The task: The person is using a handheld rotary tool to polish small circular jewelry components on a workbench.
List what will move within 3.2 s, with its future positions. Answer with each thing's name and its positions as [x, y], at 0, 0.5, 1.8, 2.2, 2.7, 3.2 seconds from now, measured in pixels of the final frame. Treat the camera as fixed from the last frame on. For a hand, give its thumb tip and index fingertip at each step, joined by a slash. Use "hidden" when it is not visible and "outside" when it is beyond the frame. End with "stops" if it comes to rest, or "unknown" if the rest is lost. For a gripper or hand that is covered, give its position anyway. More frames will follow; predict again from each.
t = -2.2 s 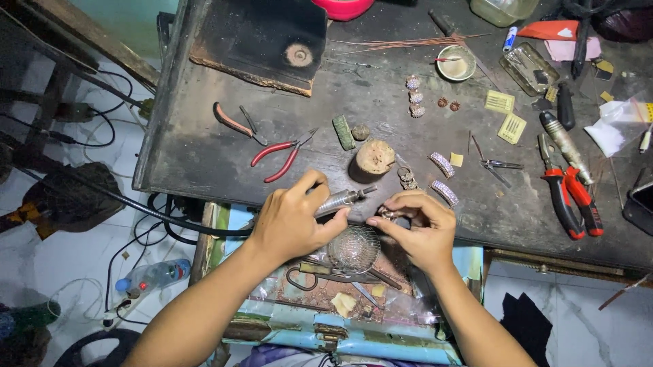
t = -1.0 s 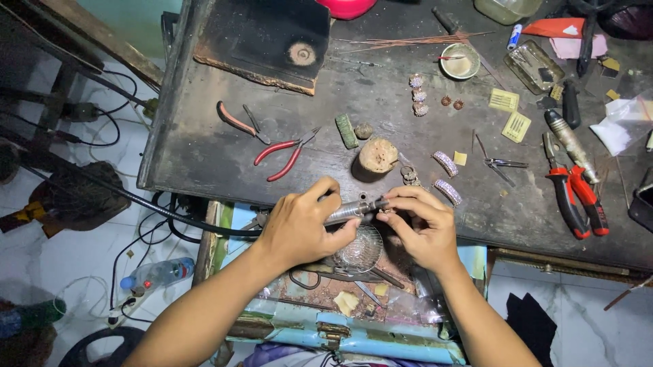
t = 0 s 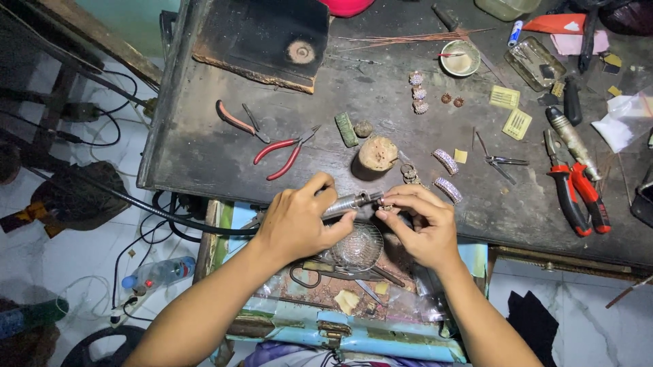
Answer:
jeweled ring: [385, 204] [383, 201] [388, 200] [389, 199] [395, 193] [416, 81]
right hand: [380, 208]/[382, 204] [381, 209]/[385, 204] [396, 206]/[406, 191] [399, 204]/[406, 190] [396, 198]/[408, 190] [422, 92]/[421, 77]

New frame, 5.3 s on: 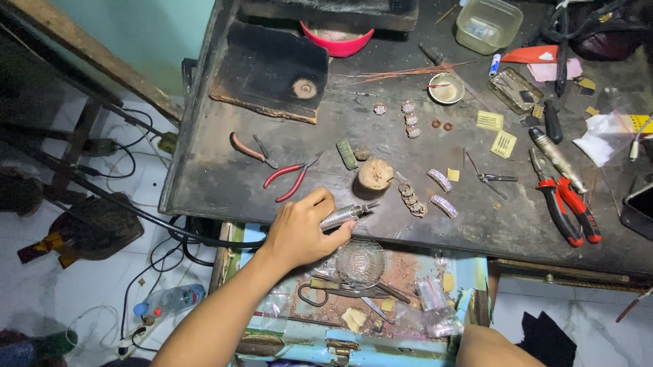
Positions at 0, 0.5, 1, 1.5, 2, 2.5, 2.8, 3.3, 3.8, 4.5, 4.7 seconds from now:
silver rotary tool handpiece: [341, 215] [340, 215] [338, 210] [339, 215] [350, 212] stops
jeweled ring: [405, 190] [405, 190] [405, 190] [405, 192] [389, 204] stops
left hand: [351, 225]/[328, 222] [351, 226]/[328, 221] [347, 218]/[326, 211] [349, 225]/[327, 221] [352, 224]/[343, 213] [354, 226]/[344, 221] stops

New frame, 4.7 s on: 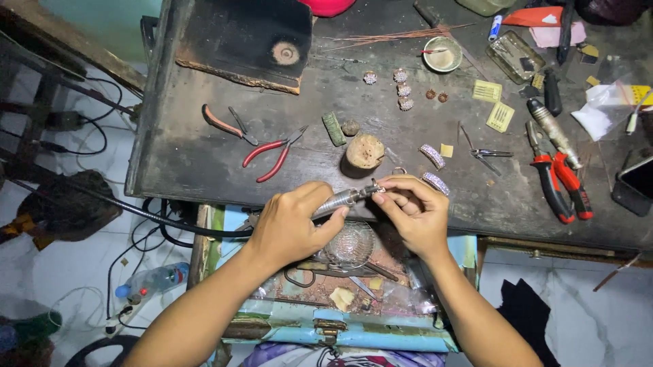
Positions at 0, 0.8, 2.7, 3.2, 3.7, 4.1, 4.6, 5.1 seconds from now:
left hand: [341, 213]/[329, 212] [341, 213]/[329, 210] [334, 204]/[320, 202] [335, 205]/[321, 203] [336, 207]/[321, 203] [337, 204]/[322, 200] [340, 209]/[325, 205] [342, 213]/[329, 209]

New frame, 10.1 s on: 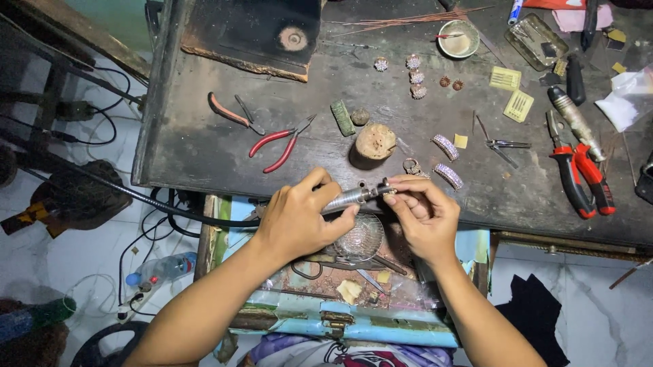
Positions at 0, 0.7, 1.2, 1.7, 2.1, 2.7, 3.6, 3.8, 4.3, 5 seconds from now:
silver rotary tool handpiece: [347, 199] [342, 192] [342, 191] [349, 199] [348, 201] [348, 198] [339, 186] [341, 187] [344, 197] [346, 200]
right hand: [389, 193]/[395, 186] [389, 195]/[392, 187] [388, 195]/[392, 189] [388, 194]/[393, 188] [388, 194]/[393, 188] [389, 193]/[394, 187] [373, 206]/[389, 199] [381, 195]/[383, 189] [384, 196]/[386, 194] [385, 196]/[386, 195]

